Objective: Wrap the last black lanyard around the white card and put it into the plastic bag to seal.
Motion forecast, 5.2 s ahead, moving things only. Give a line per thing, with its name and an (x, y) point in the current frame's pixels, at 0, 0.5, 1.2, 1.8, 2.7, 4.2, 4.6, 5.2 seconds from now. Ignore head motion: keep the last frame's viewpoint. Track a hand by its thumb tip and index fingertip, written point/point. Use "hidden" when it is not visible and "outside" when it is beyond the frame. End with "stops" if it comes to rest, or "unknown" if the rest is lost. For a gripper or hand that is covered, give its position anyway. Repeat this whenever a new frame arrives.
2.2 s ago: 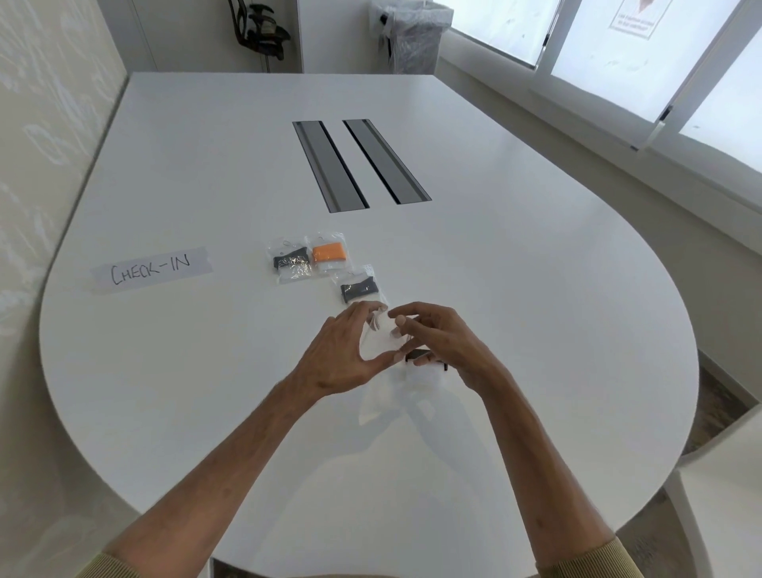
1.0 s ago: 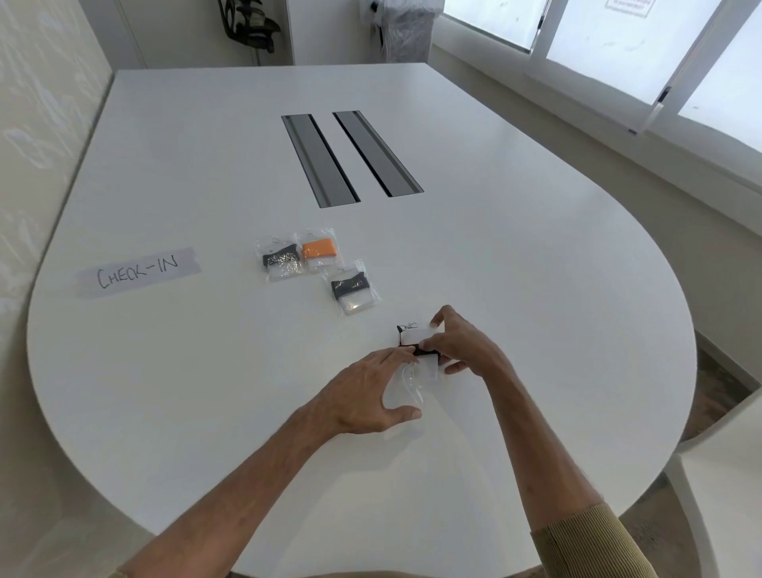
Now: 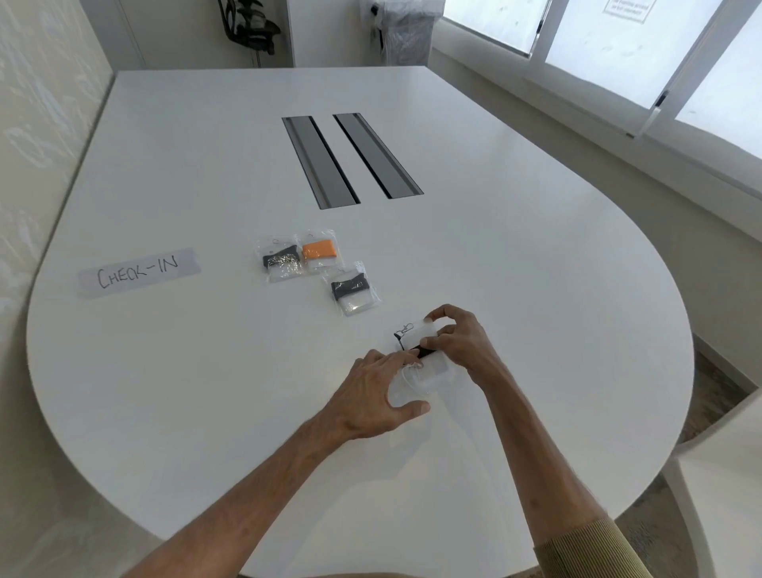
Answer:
white card wrapped with black lanyard: (421, 350) (413, 331) (412, 337) (412, 309) (401, 319) (390, 332) (395, 326) (391, 336)
clear plastic bag: (407, 381) (399, 360) (388, 366) (376, 346) (374, 343) (371, 349) (368, 343) (374, 346)
left hand: (427, 404)/(420, 361) (420, 373)/(409, 349) (411, 382)/(402, 354) (391, 368)/(373, 328) (393, 366)/(373, 312) (398, 362)/(365, 311) (385, 345)/(368, 307) (370, 321)/(372, 323)
right hand: (424, 344)/(427, 327) (414, 330)/(420, 318) (420, 337)/(427, 328) (422, 316)/(426, 304) (413, 326)/(418, 308) (393, 335)/(407, 325) (399, 321)/(412, 318) (395, 334)/(410, 326)

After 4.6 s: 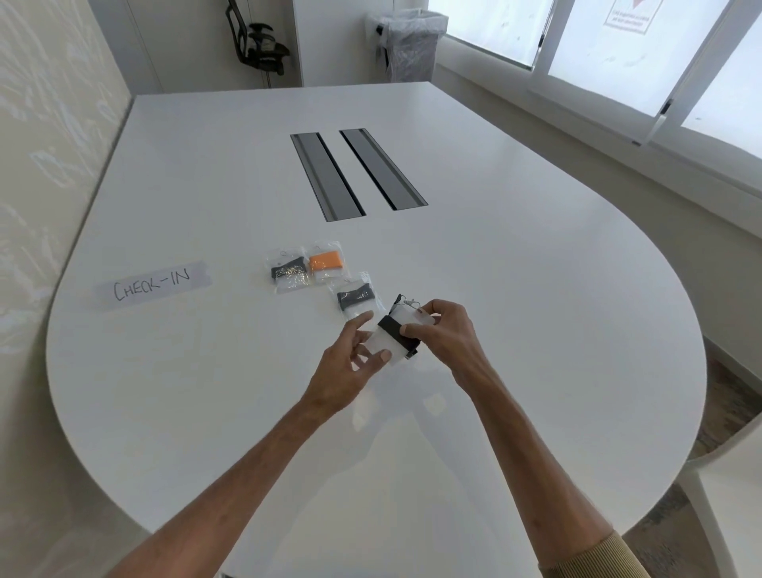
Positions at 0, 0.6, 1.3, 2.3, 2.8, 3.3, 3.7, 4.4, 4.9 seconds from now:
white card wrapped with black lanyard: (398, 334) (394, 344) (386, 341) (382, 358) (379, 363) (377, 368) (368, 365) (376, 343) (352, 335)
clear plastic bag: (373, 352) (378, 355) (376, 348) (376, 364) (375, 368) (375, 371) (366, 368) (375, 347) (352, 333)
left hand: (390, 353)/(373, 316) (374, 330)/(376, 332) (399, 359)/(383, 347) (385, 361)/(383, 351) (379, 341)/(378, 356) (382, 333)/(386, 346) (372, 324)/(379, 335) (386, 339)/(367, 312) (343, 339)/(343, 326)
right hand: (403, 330)/(416, 326) (399, 342)/(414, 335) (393, 342)/(410, 341) (384, 332)/(391, 339) (387, 336)/(399, 333) (394, 320)/(392, 338) (391, 339)/(396, 343) (393, 320)/(391, 316) (359, 304)/(360, 303)

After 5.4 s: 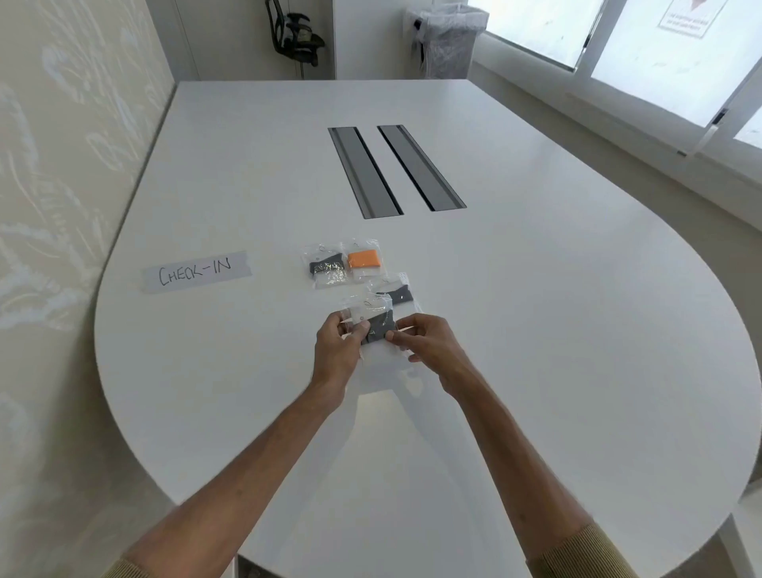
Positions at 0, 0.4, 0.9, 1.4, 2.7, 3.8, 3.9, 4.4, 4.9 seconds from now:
white card wrapped with black lanyard: (375, 327) (393, 305) (403, 289) (400, 288) (389, 262) (307, 288) (287, 292) (235, 307) (233, 310)
clear plastic bag: (375, 325) (393, 307) (404, 294) (400, 291) (388, 266) (307, 290) (288, 294) (235, 311) (234, 312)
bagged card with dark gray lanyard: (396, 294) (396, 294) (396, 294) (382, 300) (367, 267) (281, 291) (260, 298) (205, 317) (206, 316)
bagged card with orange lanyard: (363, 260) (363, 260) (363, 260) (363, 260) (349, 267) (263, 299) (243, 306) (184, 327) (180, 326)
bagged card with black lanyard: (327, 266) (327, 266) (327, 266) (334, 261) (330, 260) (241, 300) (220, 307) (152, 326) hidden
left hand: (363, 322)/(360, 318) (386, 300)/(382, 300) (329, 272)/(303, 261) (339, 265)/(326, 256) (343, 254)/(305, 253) (262, 291)/(235, 289) (238, 297)/(210, 296) (173, 319)/(140, 315) (181, 336)/(152, 313)
right hand: (387, 334)/(394, 332) (397, 290)/(405, 305) (404, 280)/(419, 292) (386, 298)/(415, 292) (377, 263)/(389, 271) (291, 293)/(312, 290) (268, 298)/(293, 294) (220, 309)/(247, 309) (218, 340)/(228, 301)

